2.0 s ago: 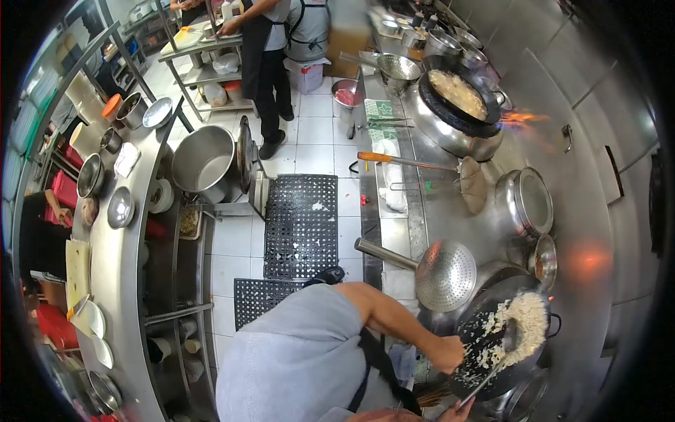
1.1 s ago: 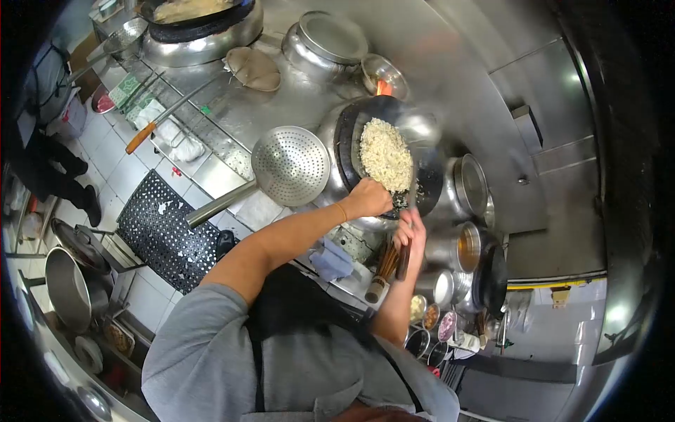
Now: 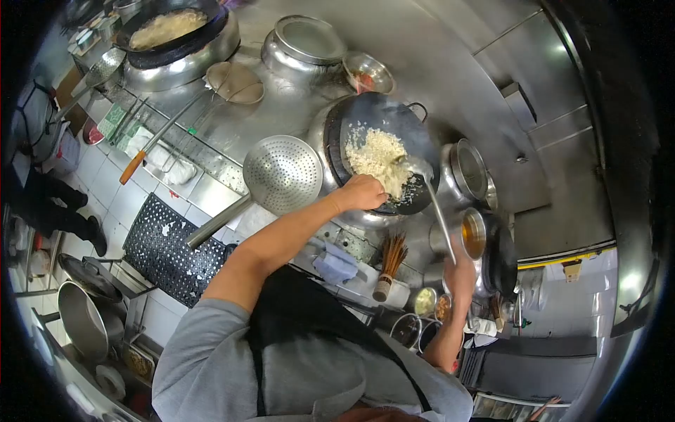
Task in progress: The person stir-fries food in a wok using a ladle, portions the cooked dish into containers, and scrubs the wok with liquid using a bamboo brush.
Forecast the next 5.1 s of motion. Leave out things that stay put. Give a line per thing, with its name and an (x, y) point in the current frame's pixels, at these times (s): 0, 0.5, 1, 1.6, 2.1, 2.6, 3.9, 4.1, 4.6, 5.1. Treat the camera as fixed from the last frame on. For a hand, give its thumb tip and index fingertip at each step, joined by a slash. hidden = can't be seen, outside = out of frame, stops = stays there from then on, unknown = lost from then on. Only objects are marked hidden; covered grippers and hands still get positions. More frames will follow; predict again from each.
black wok: (388, 151) (380, 156) (391, 162) (386, 156) (392, 151) (390, 151) (403, 156) (408, 158) (395, 163) (392, 167)
long steel ladle with wooden handle: (437, 209) (419, 219) (412, 201) (462, 192) (407, 189) (414, 178) (405, 186) (419, 181) (417, 211) (427, 247)
left hand: (386, 196)/(373, 200) (398, 212)/(387, 211) (381, 219)/(369, 222) (377, 212)/(364, 215) (364, 206)/(376, 195) (361, 207)/(376, 192) (362, 209)/(380, 196) (371, 208)/(380, 197) (387, 220)/(370, 223) (405, 225)/(394, 224)
right hand: (446, 261)/(450, 236) (436, 265)/(439, 243) (428, 256)/(431, 235) (449, 234)/(457, 219) (416, 209)/(407, 206) (411, 203)/(408, 207) (403, 211)/(414, 198) (405, 201)/(414, 191) (421, 256)/(426, 236) (447, 292)/(449, 267)

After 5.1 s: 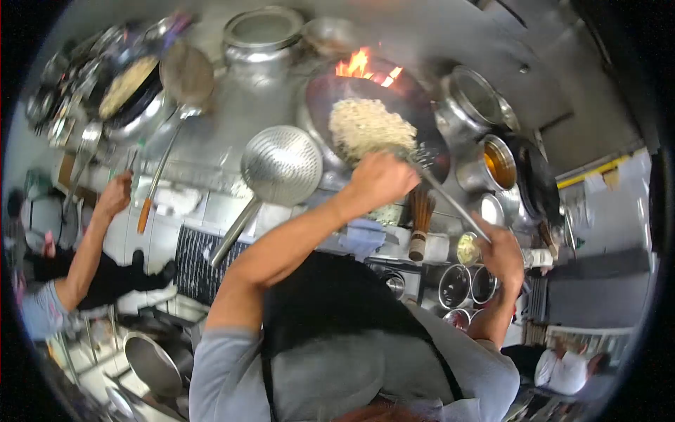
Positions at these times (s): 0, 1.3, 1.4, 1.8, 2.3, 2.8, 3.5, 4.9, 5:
black wok: (376, 121) (342, 113) (351, 117) (370, 110) (383, 118) (377, 117) (375, 116) (378, 101) (376, 101)
long steel ladle with wooden handle: (443, 194) hidden hidden (441, 164) (440, 180) (419, 154) (439, 178) (389, 125) (397, 112)
left hand: (409, 178)/(399, 179) (381, 161)/(368, 154) (387, 160)/(374, 151) (391, 159)/(381, 159) (405, 163)/(390, 171) (392, 169)/(376, 178) (390, 167)/(377, 174) (373, 162)/(363, 157) (374, 161)/(363, 156)
right hand: (477, 239)/(473, 211) (310, 197)/(286, 184) (329, 189)/(307, 174) (459, 208)/(452, 183) (466, 216)/(464, 193) (447, 202)/(445, 180) (459, 212)/(456, 187) (389, 135)/(390, 143) (392, 136)/(394, 141)

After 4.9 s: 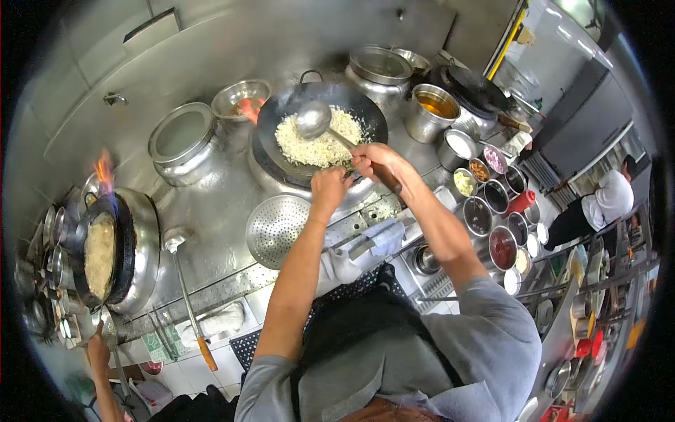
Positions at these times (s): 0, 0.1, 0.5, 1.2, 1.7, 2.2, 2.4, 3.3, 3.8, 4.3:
long steel ladle with wooden handle: (346, 142) (347, 128) (361, 134) (349, 158) (368, 171) (379, 146) (405, 158) (412, 81) (351, 121) (338, 150)
left hand: (353, 178)/(342, 180) (353, 177)/(342, 179) (353, 178)/(341, 181) (350, 168)/(341, 180) (354, 176)/(348, 186) (354, 196)/(349, 207) (351, 189)/(346, 200) (346, 181)/(341, 178) (338, 191)/(338, 174) (336, 191)/(337, 174)
right hand: (352, 150)/(357, 155) (356, 149)/(360, 152) (366, 152)/(369, 144) (394, 184)/(378, 164) (415, 196)/(401, 174) (416, 179)/(409, 159) (451, 186)/(439, 166) (427, 137)/(416, 114) (370, 146)/(368, 147) (351, 163)/(354, 166)

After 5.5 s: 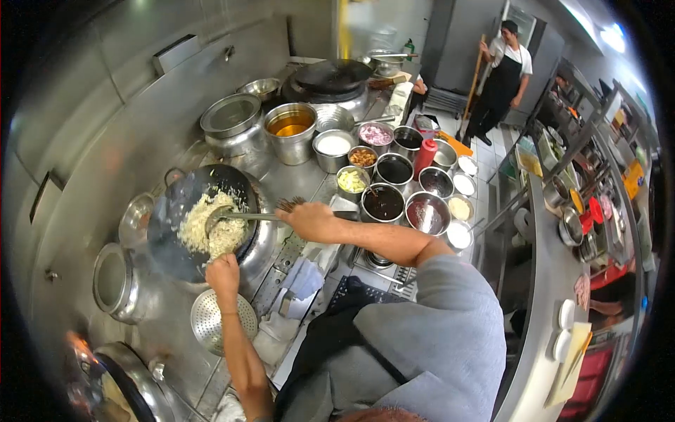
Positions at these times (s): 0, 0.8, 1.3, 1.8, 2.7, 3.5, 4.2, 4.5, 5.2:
black wok: (198, 224) (199, 233) (189, 237) (188, 232) (183, 242) (192, 235) (197, 247) (209, 247) (199, 240)
long steel ladle with wooden handle: (258, 216) (245, 217) (237, 224) (195, 149) (193, 229) (257, 215) (275, 199) (248, 193) (236, 181)
left hand: (230, 253)/(228, 266) (250, 273)/(253, 282) (226, 255)/(228, 265) (225, 258)/(223, 260) (228, 275)/(218, 262) (228, 246)/(229, 258) (239, 230)/(242, 242) (265, 257)/(270, 269) (243, 248)/(248, 258)
right hand: (298, 230)/(278, 217) (294, 221)/(277, 210) (279, 220)/(266, 210) (234, 199)/(224, 176) (221, 243)/(225, 245) (303, 204)/(280, 199) (322, 184)/(296, 179) (307, 189)/(286, 180) (278, 189)/(266, 177)

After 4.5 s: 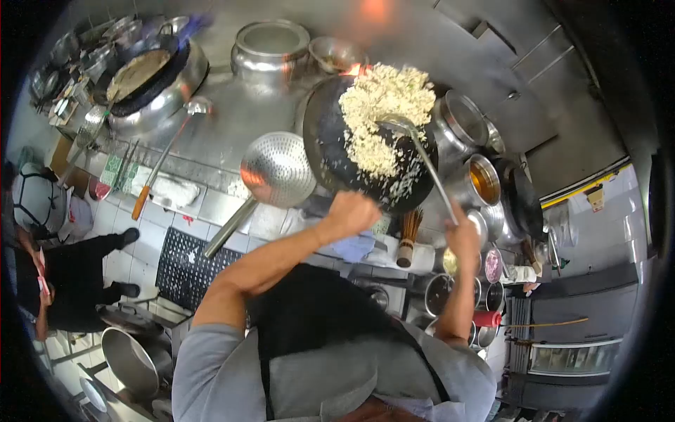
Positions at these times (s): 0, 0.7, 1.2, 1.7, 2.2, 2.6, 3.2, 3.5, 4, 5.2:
black wok: (369, 142) (371, 129) (372, 120) (374, 119) (375, 123) (369, 132) (367, 138) (368, 127) (365, 127) (386, 124)
long steel ladle with wooden handle: (430, 169) (438, 154) (392, 151) (385, 146) (415, 166) (422, 188) (436, 188) (430, 186) (433, 187) (410, 142)
left hand: (377, 203)/(364, 211) (377, 177)/(367, 185) (365, 177)/(373, 163) (362, 178)/(372, 164) (367, 178)/(372, 164) (388, 185)/(371, 194) (383, 179)/(368, 188) (393, 166)/(380, 173) (387, 173)/(374, 180) (314, 230)/(292, 213)
right hand: (450, 225)/(453, 202) (443, 198)/(449, 182) (413, 169)/(403, 167) (396, 164)/(392, 166) (443, 215)/(439, 190) (448, 235)/(447, 213) (464, 227)/(463, 207) (452, 215)/(450, 196) (466, 223)/(462, 202) (413, 159)/(410, 159)

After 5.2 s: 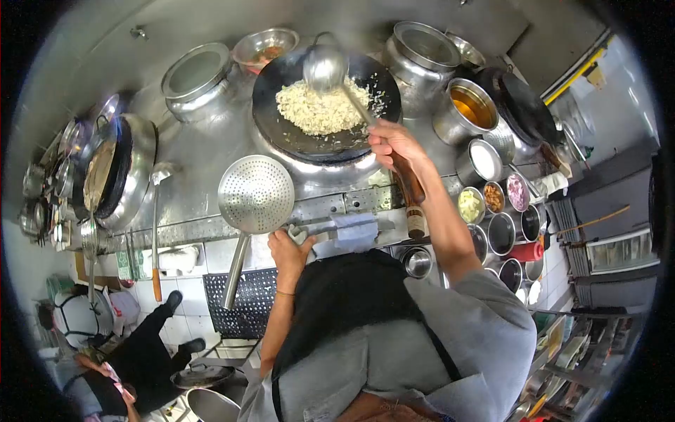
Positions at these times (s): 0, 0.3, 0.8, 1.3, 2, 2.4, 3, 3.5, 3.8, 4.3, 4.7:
black wok: (327, 101) (327, 101) (327, 101) (327, 101) (320, 100) (321, 96) (323, 130) (320, 111) (318, 114) (323, 111) (317, 120)
long steel ladle with wooden handle: (361, 110) (353, 104) (347, 103) (385, 102) (403, 148) (370, 141) (376, 129) (379, 141) (375, 119) (365, 97) (362, 135)
folded white cloth: (297, 235) (292, 240) (263, 239) (288, 192) (307, 153) (318, 154) (336, 213) (335, 157) (311, 174) (328, 188) (315, 196)
left hand: (311, 238)/(283, 231) (303, 241)/(279, 244) (261, 234)/(271, 222) (284, 176)/(296, 178) (312, 137)/(312, 141) (325, 143)/(325, 146) (337, 190)/(341, 195) (334, 153)/(339, 155) (313, 162)/(319, 169) (327, 175)/(330, 183) (317, 183)/(320, 188)
right hand: (372, 127)/(370, 127) (365, 125)/(363, 124) (363, 129)/(358, 111) (404, 134)/(402, 113) (455, 198)/(445, 168) (404, 179)/(397, 155) (408, 169)/(401, 145) (409, 170)/(400, 149) (380, 149)/(380, 137) (360, 106)/(362, 111) (374, 135)/(362, 140)

